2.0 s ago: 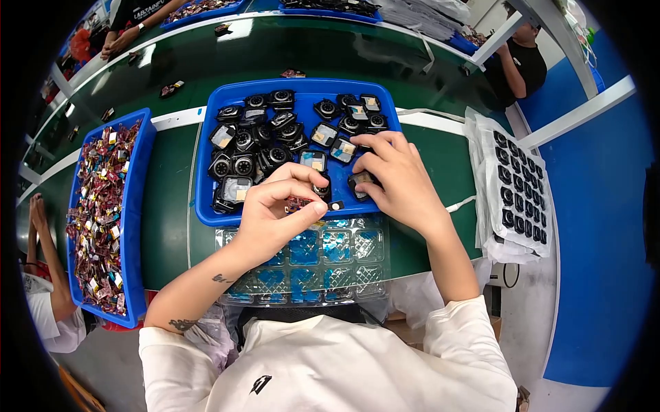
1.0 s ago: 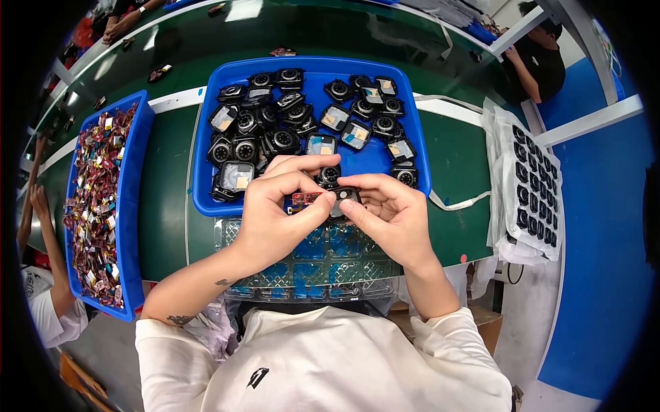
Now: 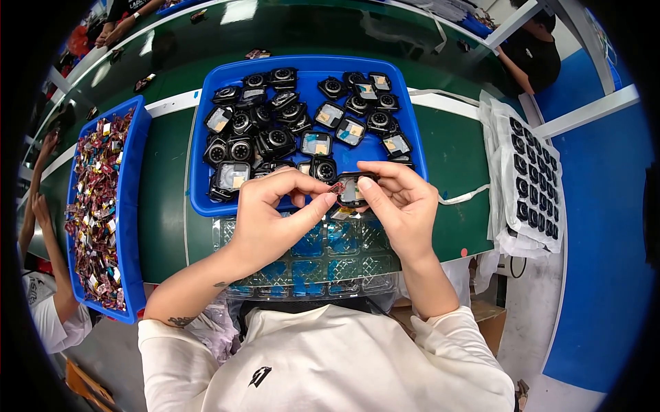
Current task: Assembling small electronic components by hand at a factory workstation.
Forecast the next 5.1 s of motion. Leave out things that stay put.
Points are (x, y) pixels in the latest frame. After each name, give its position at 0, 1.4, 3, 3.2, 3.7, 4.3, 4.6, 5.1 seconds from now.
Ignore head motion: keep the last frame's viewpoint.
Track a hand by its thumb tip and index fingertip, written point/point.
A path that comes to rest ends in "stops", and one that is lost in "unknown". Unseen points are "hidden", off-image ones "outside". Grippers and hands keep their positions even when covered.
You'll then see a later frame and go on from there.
red circuit board with battery: (337, 190) (325, 213) (120, 99) stops
black smartwatch case: (354, 190) (338, 205) (119, 102) stops
handful of red circuit boards: hidden hidden hidden hidden (118, 161) (119, 161) (115, 158) (85, 154)
left hand: (329, 202)/(328, 192) (335, 209)/(321, 205) (126, 164)/(110, 142) (135, 165)/(119, 141) (134, 186)/(118, 144) (131, 178)/(117, 146) (126, 175)/(113, 147) (95, 163)/(85, 142)
right hand: (361, 184)/(360, 166) (351, 206)/(346, 184) (426, 116)/(421, 120) (419, 132)/(418, 133) (411, 134)/(412, 135) stops

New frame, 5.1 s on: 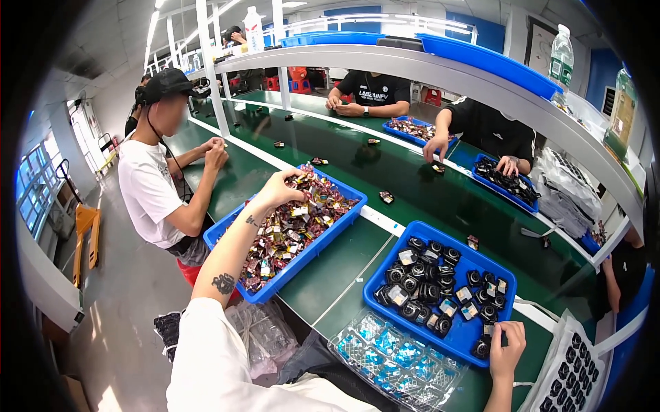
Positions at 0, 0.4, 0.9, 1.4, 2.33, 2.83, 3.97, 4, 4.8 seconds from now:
handful of red circuit boards: (302, 185) (305, 173) (394, 268) (424, 361) (393, 351) (396, 359) (403, 353) stops
left hand: (305, 198)/(305, 177) (301, 187)/(305, 163) (382, 281)/(404, 251) (403, 367)/(432, 349) (374, 362)/(397, 339) (384, 339)/(407, 345) (386, 337)/(402, 336) (385, 336)/(402, 336) (346, 270)/(346, 261)
right hand: (500, 326)/(500, 327) (500, 325)/(500, 326) (467, 344)/(487, 324) (407, 379)/(411, 358) (393, 382)/(409, 358) (403, 376)/(414, 362) (404, 378)/(414, 365) (404, 378)/(414, 365) (440, 376)/(449, 366)

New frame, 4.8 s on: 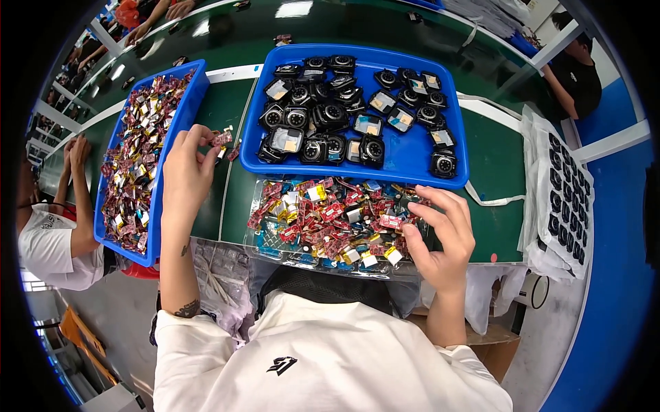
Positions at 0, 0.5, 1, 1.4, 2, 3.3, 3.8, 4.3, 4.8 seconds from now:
handful of red circuit boards: hidden hidden hidden hidden (139, 172) (395, 220) (372, 224) stops
left hand: (219, 152)/(213, 143) (263, 140)/(260, 125) (244, 155)/(233, 155) (288, 194)/(283, 165) (147, 176)/(140, 154) (398, 256)/(425, 219) (360, 255)/(388, 206) (364, 186)/(379, 159) (377, 178)/(381, 166)
right hand: (407, 225)/(413, 209) (406, 231)/(412, 216) (414, 222)/(418, 210) (422, 227)/(426, 213) (443, 212)/(444, 206) (403, 248)/(433, 199) (381, 257)/(406, 200) (392, 257)/(419, 204) (404, 200)/(415, 174)

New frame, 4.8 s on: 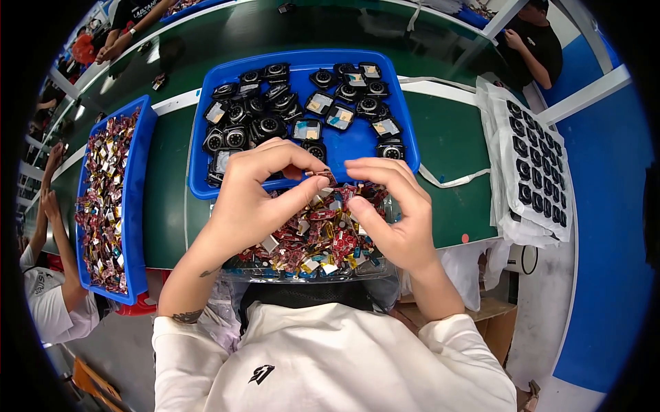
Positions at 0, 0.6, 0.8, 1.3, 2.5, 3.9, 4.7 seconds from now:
red circuit board with battery: (321, 177) (312, 158) (316, 159) (320, 161) (296, 171) (247, 129) (250, 132)
black smartwatch case: (315, 152) (315, 152) (315, 152) (315, 152) (315, 152) (315, 152) (357, 133)
left hand: (318, 183)/(320, 171) (299, 154)/(296, 152) (299, 156)/(298, 155) (279, 141)/(283, 152) (313, 177)/(317, 169) (257, 122)/(268, 124) (261, 126)/(272, 127)
right hand: (351, 200)/(358, 172) (323, 169)/(325, 166) (325, 172)/(328, 170) (325, 172)/(328, 169) (332, 164)/(338, 159) (322, 202)/(313, 179) (345, 152)/(361, 139)

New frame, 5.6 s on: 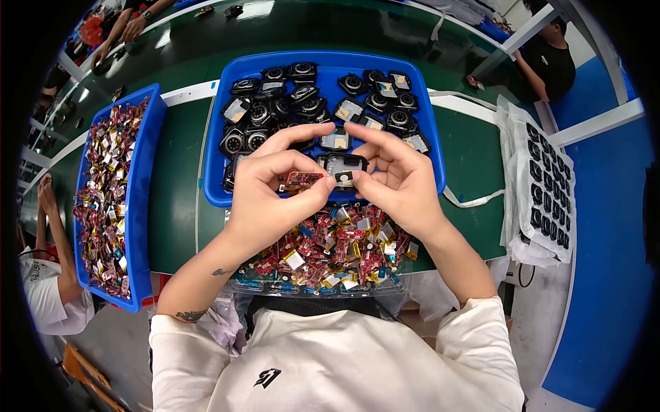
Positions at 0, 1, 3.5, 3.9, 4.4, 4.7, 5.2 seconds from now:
red circuit board with battery: (303, 181) (305, 177) (240, 49) (218, 52) stops
black smartwatch case: (342, 170) (337, 176) (237, 51) (228, 50) stops
red circuit board with battery: hidden hidden hidden hidden (331, 223) (343, 178) (337, 179)
left hand: (329, 183)/(327, 180) (326, 178)/(324, 178) (233, 48)/(223, 53) (267, 56)/(258, 73) (316, 163)/(309, 161) (328, 177)/(329, 170) (324, 182)/(315, 183)
right hand: (356, 172)/(345, 142) (341, 187)/(328, 163) (350, 169)/(353, 160) (332, 224)/(334, 211) (339, 234)/(334, 221) (355, 181)/(345, 163) (352, 184)/(347, 169)

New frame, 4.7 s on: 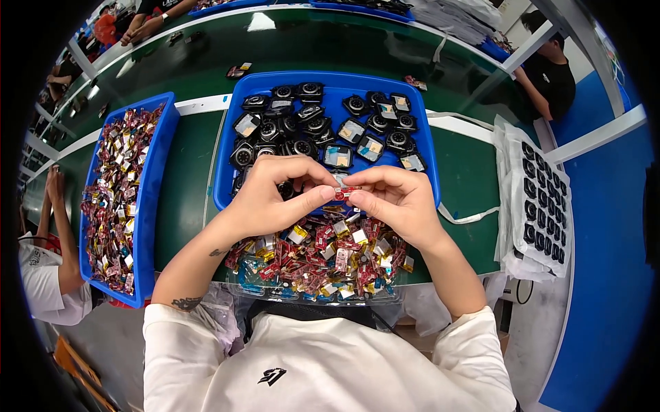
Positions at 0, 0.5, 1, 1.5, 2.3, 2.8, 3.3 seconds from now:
red circuit board with battery: (343, 194) (338, 194) (338, 193) (350, 184) (329, 194) (327, 197) (314, 199)
left hand: (330, 192)/(331, 186) (326, 197)/(318, 197) (324, 190)/(331, 172) (319, 194)/(341, 181) (326, 201)/(328, 198) (332, 206)/(331, 193) (335, 204)/(333, 201)
right hand: (354, 197)/(346, 180) (352, 199)/(348, 185) (343, 218)/(339, 166) (352, 194)/(352, 173) (351, 199)/(356, 184) (353, 199)/(355, 186) (352, 211)/(349, 210)

